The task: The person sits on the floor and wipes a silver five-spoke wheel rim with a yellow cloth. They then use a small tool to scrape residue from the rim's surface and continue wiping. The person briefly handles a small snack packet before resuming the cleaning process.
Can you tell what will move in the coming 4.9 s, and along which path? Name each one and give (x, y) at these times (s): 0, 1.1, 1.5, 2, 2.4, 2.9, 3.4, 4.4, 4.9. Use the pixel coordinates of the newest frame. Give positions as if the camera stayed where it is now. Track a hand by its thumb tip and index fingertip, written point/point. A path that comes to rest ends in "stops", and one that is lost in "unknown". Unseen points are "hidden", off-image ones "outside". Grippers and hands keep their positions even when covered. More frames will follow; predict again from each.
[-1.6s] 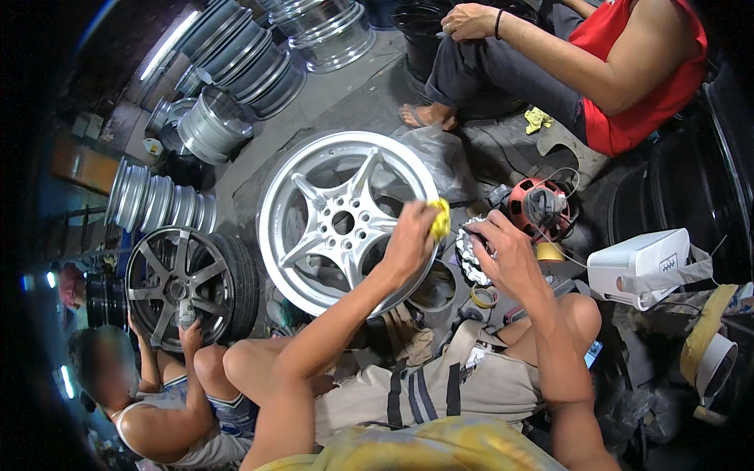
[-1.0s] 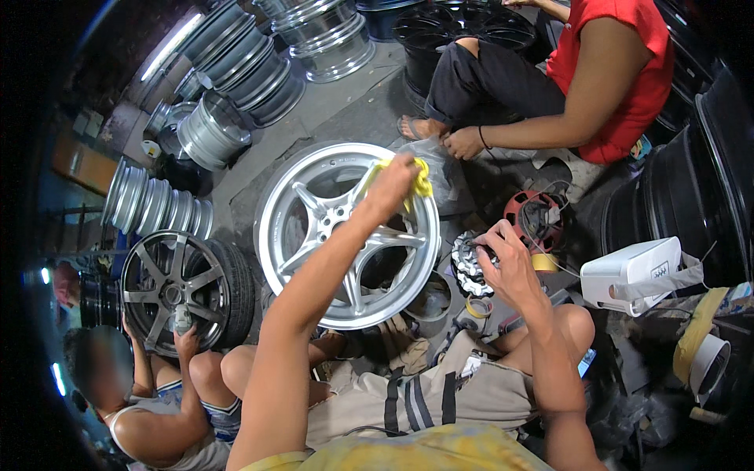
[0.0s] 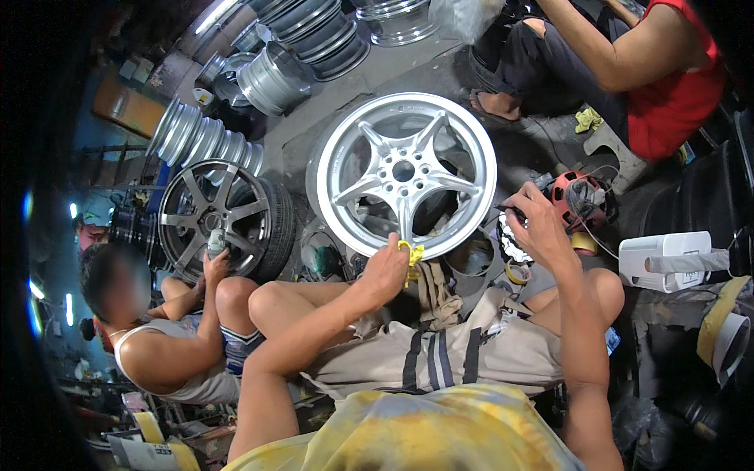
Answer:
yellow cloth: (412, 257) (384, 301) hidden hidden hidden hidden hidden (388, 290) (345, 259)
small dark sandpaper piece: (514, 214) (459, 224) (362, 239) (343, 214) (411, 190) (497, 163) (493, 181) (484, 219) (489, 208)
left hand: (391, 266)/(394, 257) (388, 295)/(394, 293) (378, 334)/(384, 329) (372, 349)/(380, 346) (369, 345)/(375, 342) (364, 342)/(374, 336) (361, 338)/(368, 334) (371, 282)/(374, 279) (358, 231)/(351, 248)
right hand: (514, 214)/(511, 206) (460, 230)/(459, 222) (368, 245)/(363, 233) (341, 224)/(338, 204) (338, 218)/(340, 200) (496, 174)/(502, 162) (346, 160)/(345, 153) (493, 239)/(479, 220) (502, 216)/(490, 208)

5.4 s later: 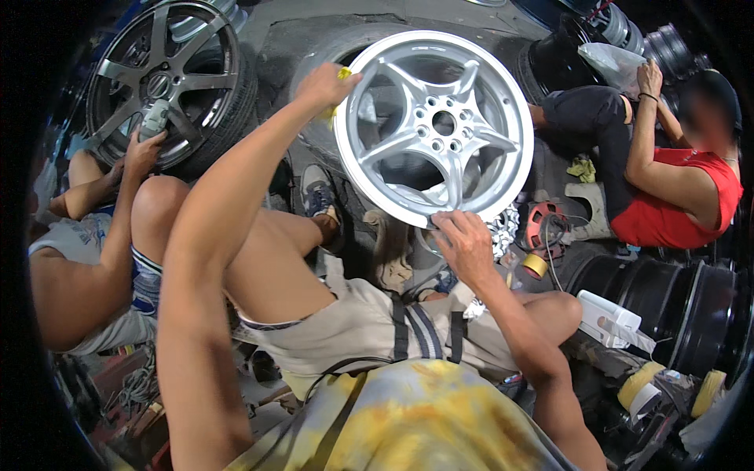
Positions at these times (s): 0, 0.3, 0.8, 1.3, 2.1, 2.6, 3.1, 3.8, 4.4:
yellow cloth: (338, 85) (357, 62) (300, 215) (307, 212) (316, 179) (312, 218) (329, 239) (363, 259) (352, 63)
small dark sandpaper piece: (432, 223) (406, 221) (406, 221) (447, 225) (465, 214) (475, 207) (488, 199) (402, 212) (493, 198)
left hand: (363, 79)/(341, 85) (373, 64)/(351, 62) (350, 221)/(377, 198) (350, 219)/(358, 200) (359, 190)/(360, 187) (353, 227)/(351, 217) (372, 241)/(372, 223) (362, 219)/(366, 206) (372, 68)/(346, 66)
right hand: (445, 239)/(443, 223) (418, 232)/(416, 219) (413, 234)/(414, 219) (455, 235)/(452, 223) (489, 208)/(489, 204) (484, 217)/(481, 212) (494, 214)/(491, 204) (403, 230)/(397, 212) (493, 217)/(490, 207)

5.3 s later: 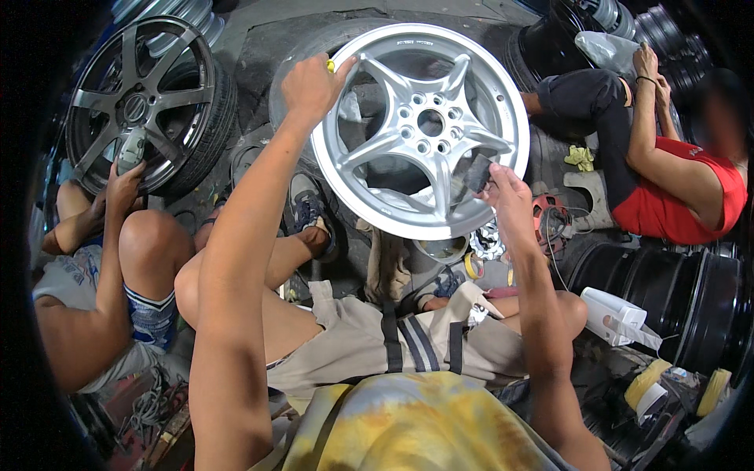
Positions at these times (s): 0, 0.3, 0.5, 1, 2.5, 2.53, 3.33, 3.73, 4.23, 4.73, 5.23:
small dark sandpaper piece: (478, 173) (475, 156) (449, 161) (426, 122) (411, 143) (407, 146) (411, 123) (419, 114) (439, 102) (454, 102) (457, 144)
right hand: (491, 165)/(481, 169) (473, 161)/(474, 155) (455, 168)/(452, 160) (437, 134)/(435, 126) (435, 146)/(428, 138) (425, 151)/(418, 143) (428, 129)/(420, 119) (428, 135)/(422, 122) (459, 126)/(450, 113) (462, 124)/(457, 112) (469, 153)/(464, 145)

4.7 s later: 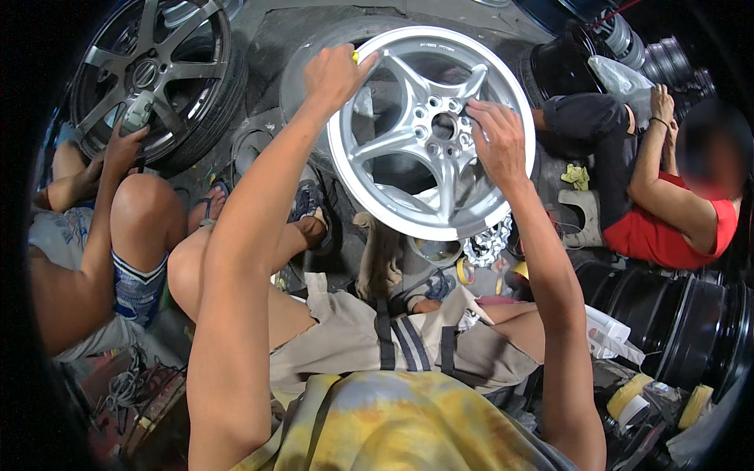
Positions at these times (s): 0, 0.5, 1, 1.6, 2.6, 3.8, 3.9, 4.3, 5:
small dark sandpaper piece: (468, 108) (465, 149) (464, 199) (445, 169) (502, 148) (514, 159) (506, 153) (506, 156) (511, 158)
right hand: (473, 131)/(470, 119) (477, 159)/(472, 152) (476, 199)/(473, 189) (445, 185)/(447, 171) (498, 177)/(496, 160) (512, 178)/(514, 167) (508, 164)/(509, 153) (502, 162)/(501, 150) (514, 165)/(513, 154)

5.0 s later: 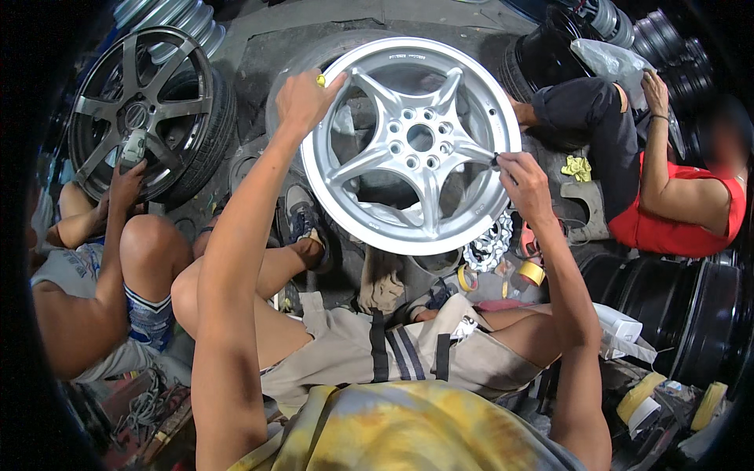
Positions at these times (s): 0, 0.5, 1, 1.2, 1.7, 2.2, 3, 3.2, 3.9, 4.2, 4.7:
small dark sandpaper piece: (496, 160) (453, 88) (453, 75) (445, 91) (448, 93) (447, 86) (461, 73) (407, 66) (392, 68) (509, 67) (456, 72)
right hand: (500, 167)/(498, 155) (455, 89)/(455, 85) (456, 86)/(455, 80) (452, 95)/(452, 90) (456, 95)/(454, 89) (445, 89)/(446, 86) (452, 72)/(457, 69) (401, 66)/(408, 63) (386, 69)/(391, 71) (492, 59)/(494, 56) (462, 72)/(462, 66)

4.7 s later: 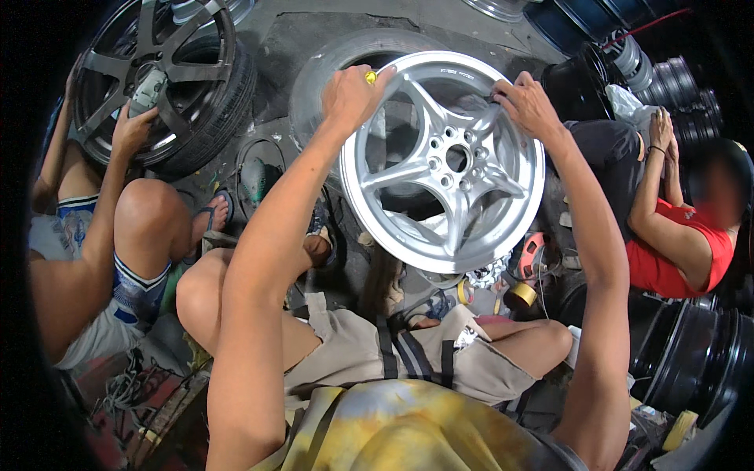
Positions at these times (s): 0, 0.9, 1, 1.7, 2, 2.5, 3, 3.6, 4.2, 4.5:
silver five-spoke wheel rim: (457, 158) (451, 152) (451, 152) (445, 142) (448, 140) (450, 141) (448, 142) (446, 139) (453, 146) (453, 146)
yellow cloth: (370, 78) (307, 200) (320, 223) (360, 65) (323, 122) (327, 128) (328, 130) (337, 83) (427, 146) (467, 176)
small dark sandpaper piece: (495, 95) (509, 211) (506, 212) (435, 250) (492, 213) (503, 183) (472, 231) (495, 236) (464, 247) (498, 249)
left hand: (394, 72)/(369, 86) (362, 153)/(331, 179) (364, 172)/(336, 189) (382, 72)/(355, 63) (374, 87)/(344, 79) (377, 96)/(344, 86) (374, 100)/(347, 89) (381, 45)/(348, 39) (449, 115)/(452, 122) (496, 149)/(489, 157)
right hand: (501, 97)/(501, 90) (513, 228)/(510, 214) (512, 227)/(508, 216) (449, 261)/(444, 239) (502, 233)/(491, 217) (505, 217)/(495, 201) (491, 239)/(483, 214) (507, 243)/(503, 236) (467, 260)/(471, 247) (496, 258)/(496, 243)

